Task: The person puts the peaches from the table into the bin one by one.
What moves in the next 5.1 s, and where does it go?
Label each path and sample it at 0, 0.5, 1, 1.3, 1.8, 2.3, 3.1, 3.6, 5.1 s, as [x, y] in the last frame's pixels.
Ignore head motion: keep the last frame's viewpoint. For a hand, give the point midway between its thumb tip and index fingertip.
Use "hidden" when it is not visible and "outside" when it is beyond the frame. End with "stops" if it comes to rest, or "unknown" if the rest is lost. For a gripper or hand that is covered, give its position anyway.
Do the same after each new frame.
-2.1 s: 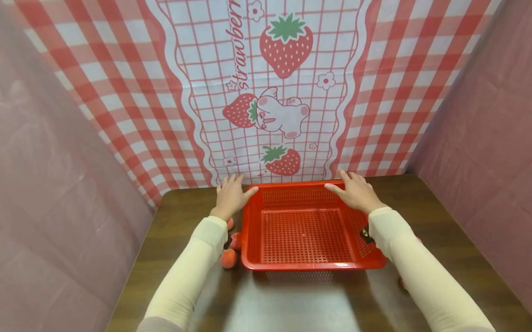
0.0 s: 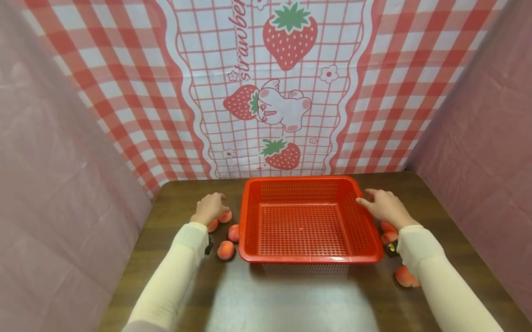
pink peach: [225, 216] [225, 216] [225, 216] [225, 216] [226, 216] [226, 215] [228, 205] [229, 199] [247, 184]
left hand: [233, 202] [231, 207] [230, 209] [230, 211] [232, 210] [232, 211] [234, 201] [235, 196] [254, 181]
right hand: [364, 196] [365, 203] [367, 210] stops

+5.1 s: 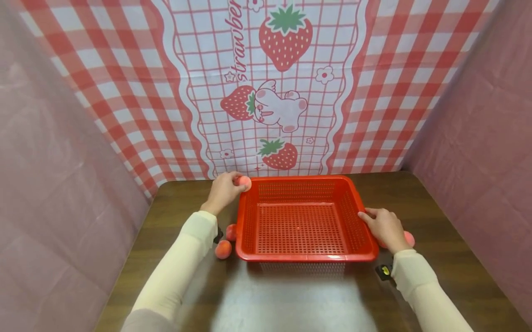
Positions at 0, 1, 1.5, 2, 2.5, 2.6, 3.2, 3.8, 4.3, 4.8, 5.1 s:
pink peach: [244, 184] [263, 198] [263, 206] [264, 212] [263, 209] stops
left hand: [251, 181] [270, 195] [271, 202] [270, 208] [267, 206] [271, 204] [267, 195] [249, 188] [234, 195] [224, 205] [218, 211]

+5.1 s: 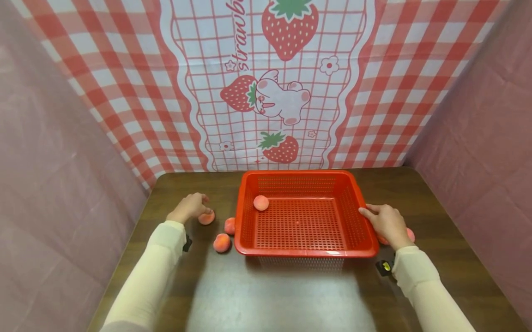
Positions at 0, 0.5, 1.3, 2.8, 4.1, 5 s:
pink and yellow peach: [206, 217] [205, 217] [206, 216] [206, 217] [213, 191] [223, 171]
left hand: [217, 206] [212, 212] [211, 212] [212, 214] [217, 186] [227, 168]

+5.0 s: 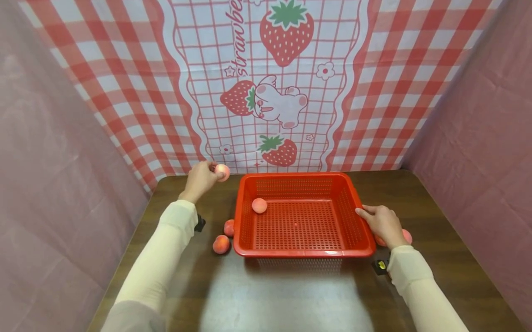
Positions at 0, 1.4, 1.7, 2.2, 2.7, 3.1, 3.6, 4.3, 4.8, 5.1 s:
pink and yellow peach: [222, 172] [259, 170] [265, 172] [271, 179] [277, 187] [279, 195] [279, 202] stops
left hand: [227, 170] [264, 167] [270, 170] [276, 176] [282, 185] [286, 192] [285, 199] [285, 199] [284, 197] [282, 193]

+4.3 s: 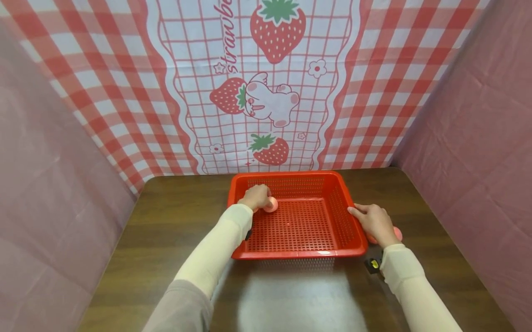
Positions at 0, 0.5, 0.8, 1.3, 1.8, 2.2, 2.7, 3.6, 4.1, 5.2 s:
left hand: [277, 199] [277, 197] [274, 193] [270, 184] [263, 176] [252, 175] [239, 181] [228, 203] [229, 215] [230, 228]

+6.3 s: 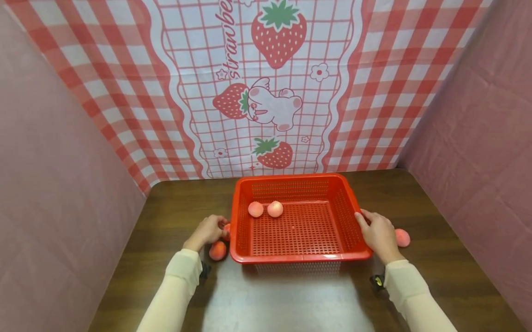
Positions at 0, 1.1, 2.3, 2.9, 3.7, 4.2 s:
reddish pink peach: [227, 231] [227, 232] [225, 230] [220, 223] [213, 211] [216, 191]
left hand: [234, 230] [235, 231] [232, 227] [228, 220] [220, 206] [223, 187]

